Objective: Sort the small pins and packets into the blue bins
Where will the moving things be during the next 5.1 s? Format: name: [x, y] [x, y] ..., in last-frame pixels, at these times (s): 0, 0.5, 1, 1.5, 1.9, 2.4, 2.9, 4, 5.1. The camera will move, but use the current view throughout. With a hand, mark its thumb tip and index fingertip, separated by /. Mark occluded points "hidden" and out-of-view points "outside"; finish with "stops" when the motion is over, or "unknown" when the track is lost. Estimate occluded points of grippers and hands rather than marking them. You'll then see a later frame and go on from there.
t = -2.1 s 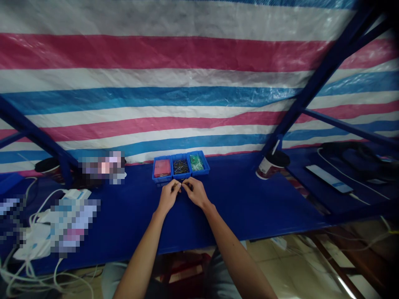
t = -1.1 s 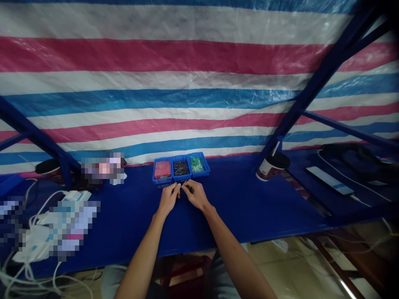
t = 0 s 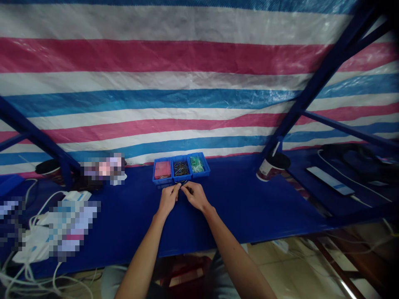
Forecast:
small black pins: [180, 187] [181, 187] [182, 187] [182, 187] [182, 187] [181, 187] [167, 187] [172, 188] [180, 186]
left hand: [180, 184]/[177, 199] [180, 185]/[180, 197] [181, 186]/[183, 192] [182, 187]/[183, 190] [181, 186]/[182, 190] [179, 185]/[181, 194] [172, 181]/[171, 191] [177, 184]/[178, 187] [181, 186]/[182, 187]
right hand: [182, 187]/[183, 192] [183, 186]/[183, 193] [184, 184]/[185, 193] [185, 185]/[185, 192] [186, 185]/[183, 187] [188, 184]/[185, 185] [188, 168]/[186, 163] [186, 185]/[183, 185] [185, 184]/[182, 186]

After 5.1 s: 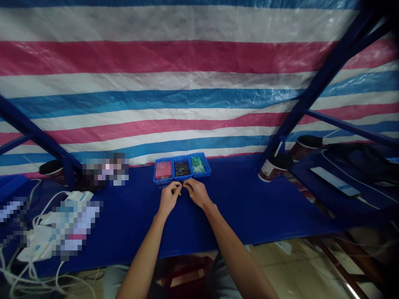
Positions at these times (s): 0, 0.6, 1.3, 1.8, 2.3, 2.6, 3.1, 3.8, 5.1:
small black pins: [181, 187] [180, 185] [182, 186] [182, 187] [182, 187] [181, 186] [181, 186] [181, 187] [170, 187]
right hand: [185, 185]/[182, 186] [185, 184]/[182, 184] [185, 185]/[182, 187] [185, 185]/[183, 187] [185, 184]/[184, 188] [184, 185]/[183, 185] [185, 185]/[182, 187] [184, 183]/[187, 192] [193, 176]/[192, 184]

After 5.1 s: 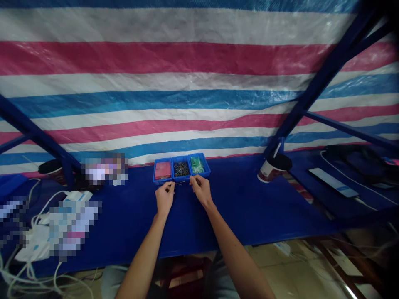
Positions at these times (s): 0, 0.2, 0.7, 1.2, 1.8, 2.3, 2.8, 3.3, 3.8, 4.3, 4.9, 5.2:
small black pins: [170, 188] [171, 188] [174, 189] [177, 189] [180, 189] [183, 188] stops
left hand: [174, 183]/[176, 185] [177, 184]/[177, 184] [177, 188]/[178, 185] [180, 189]/[181, 188] [182, 189]/[182, 187] [183, 188]/[184, 186] [183, 188]/[183, 188] stops
right hand: [192, 176]/[192, 184] [196, 174]/[193, 172] [192, 174]/[190, 174] [188, 186]/[184, 182] [188, 189]/[187, 190] [185, 186]/[185, 188] [187, 185]/[183, 183] [186, 186]/[185, 187] stops

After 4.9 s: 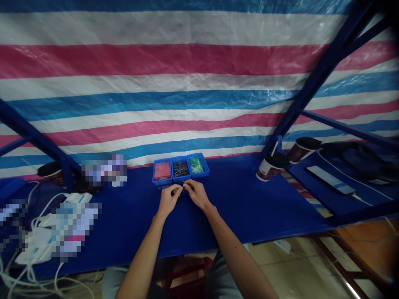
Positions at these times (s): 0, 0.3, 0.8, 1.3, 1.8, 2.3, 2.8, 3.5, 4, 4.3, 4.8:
small black pins: [182, 187] [182, 187] [182, 187] [181, 187] [182, 187] [182, 187] [183, 188] [182, 188] [181, 188] [181, 187] [171, 188]
left hand: [182, 188]/[184, 190] [182, 188]/[183, 189] [182, 188]/[183, 190] [181, 188]/[183, 190] [182, 188]/[183, 191] [182, 188]/[183, 190] [182, 188]/[184, 189] [181, 188]/[183, 189] [180, 186]/[181, 189] [179, 186]/[180, 189] [175, 185]/[175, 183]
right hand: [185, 185]/[184, 187] [185, 186]/[183, 187] [186, 186]/[184, 188] [185, 187]/[183, 186] [185, 185]/[184, 188] [186, 183]/[188, 191] [186, 182]/[191, 193] [186, 182]/[188, 191] [185, 185]/[184, 188] [185, 185]/[184, 186] [193, 169]/[190, 167]

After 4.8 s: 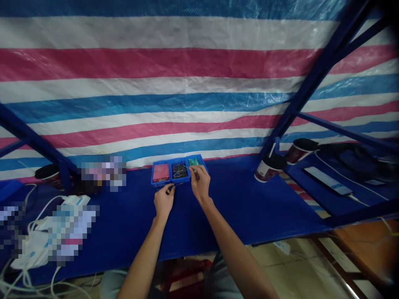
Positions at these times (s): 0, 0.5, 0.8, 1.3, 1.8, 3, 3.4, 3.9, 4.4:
small black pins: [170, 190] [174, 191] [174, 191] [175, 191] [177, 190] stops
left hand: [174, 187]/[174, 185] [177, 189]/[177, 187] [177, 190]/[177, 185] [177, 190]/[177, 188] [178, 191]/[178, 191] [180, 190]/[181, 194] [180, 190]/[182, 195] [179, 189]/[181, 192] [179, 189]/[182, 191]
right hand: [192, 171]/[188, 169] [188, 183]/[184, 182] [187, 184]/[183, 184] [185, 187]/[182, 187] [184, 189]/[182, 190] [184, 188]/[182, 190] [183, 187]/[183, 191] [182, 188]/[181, 188] [183, 187]/[184, 192]

